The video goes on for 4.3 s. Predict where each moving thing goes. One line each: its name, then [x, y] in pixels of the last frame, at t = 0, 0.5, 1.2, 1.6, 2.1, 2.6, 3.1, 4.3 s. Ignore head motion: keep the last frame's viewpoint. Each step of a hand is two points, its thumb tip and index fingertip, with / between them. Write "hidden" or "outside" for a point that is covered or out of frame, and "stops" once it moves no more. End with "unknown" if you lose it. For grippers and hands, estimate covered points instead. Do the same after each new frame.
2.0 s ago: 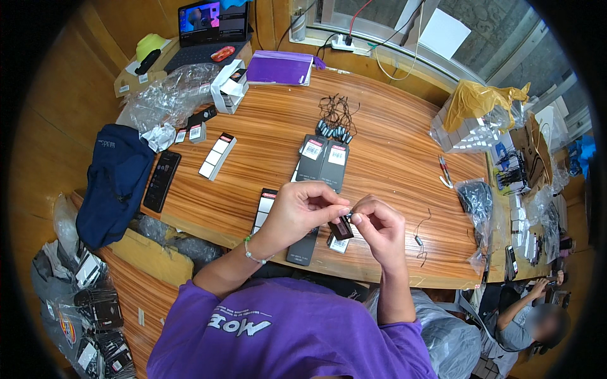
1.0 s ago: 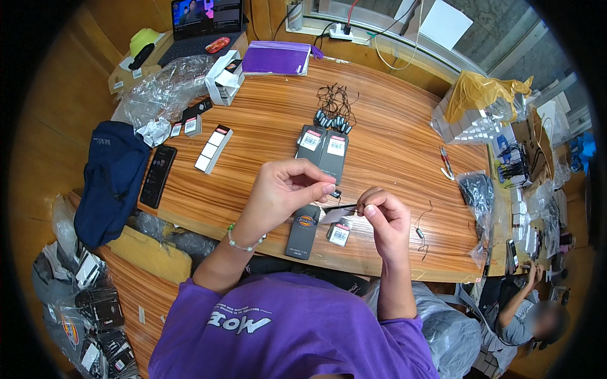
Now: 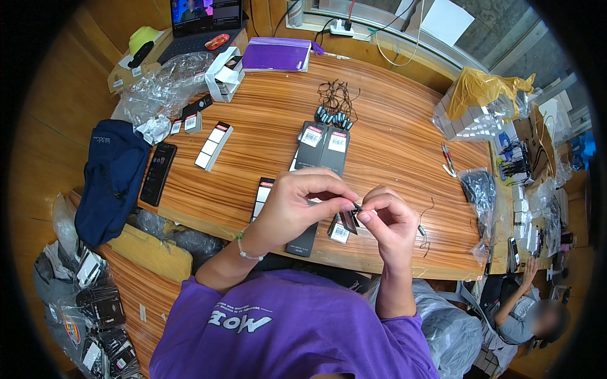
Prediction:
bundle of hang tags on a black cord: [347, 221] [343, 219] [346, 215] [350, 217] [348, 215] [348, 218] [343, 211] [344, 201]
left hand: [346, 206]/[353, 198] [350, 205]/[355, 199] [352, 207]/[355, 201] [351, 209]/[357, 201] [345, 194]/[347, 181] [345, 194]/[343, 186] [345, 192]/[341, 184] [317, 157]/[317, 157]
right hand: [357, 214]/[361, 212] [356, 211]/[358, 210] [361, 207]/[360, 210] [365, 205]/[361, 210] [365, 203]/[363, 209] [361, 202]/[360, 208] [359, 203]/[361, 207] [358, 190]/[342, 206]

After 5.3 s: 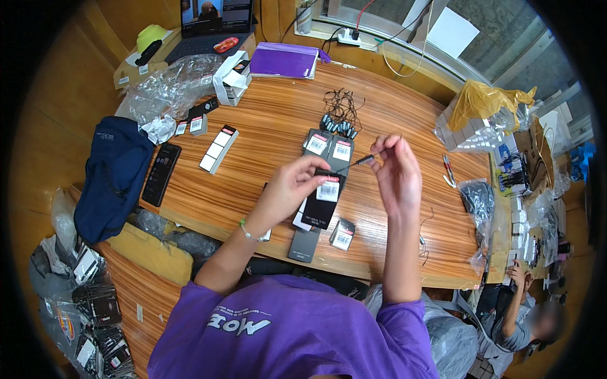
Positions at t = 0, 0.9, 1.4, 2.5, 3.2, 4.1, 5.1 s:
bundle of hang tags on a black cord: [322, 199] [311, 166] [314, 155] stops
black logo hang tag: [304, 241] [304, 241] [304, 241] [302, 232] [308, 224] [325, 232] [360, 222]
small barcode tag: [342, 237] [342, 237] [342, 237] [349, 230] [351, 229] [331, 224] [368, 213]
black cord with plastic seal: [422, 241] [422, 241] [422, 241] [422, 241] [422, 241] [421, 244] [395, 228]
left hand: [324, 182]/[327, 171] [334, 142]/[335, 131] [299, 235]/[298, 202] [305, 223]/[307, 206] [307, 214]/[308, 196] [319, 224]/[321, 205] [360, 216]/[359, 197]
right hand: [402, 141]/[388, 144] [360, 88]/[352, 91] [373, 145]/[373, 142] [354, 226]/[354, 219] [353, 226]/[353, 219] [435, 212]/[437, 213] [402, 221]/[406, 216]

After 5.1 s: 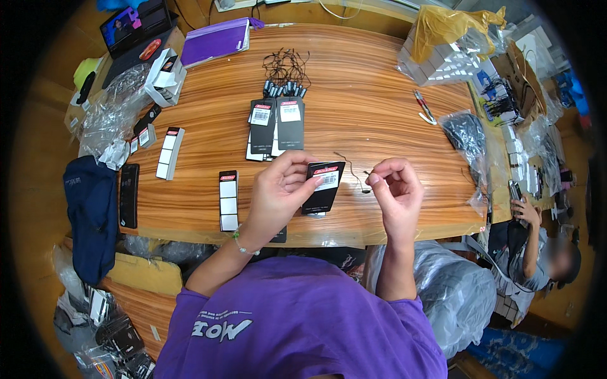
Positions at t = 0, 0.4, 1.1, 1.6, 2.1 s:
black logo hang tag: [322, 189] [323, 186] [329, 177] stops
black cord with plastic seal: [364, 187] [352, 189] [331, 193] stops
left hand: [319, 181]/[313, 160] [322, 182]/[317, 164] [325, 186]/[325, 170] stops
right hand: [371, 176]/[376, 169] [342, 181]/[350, 177] [340, 181]/[347, 181] [342, 180]/[350, 179] [336, 180]/[348, 177]

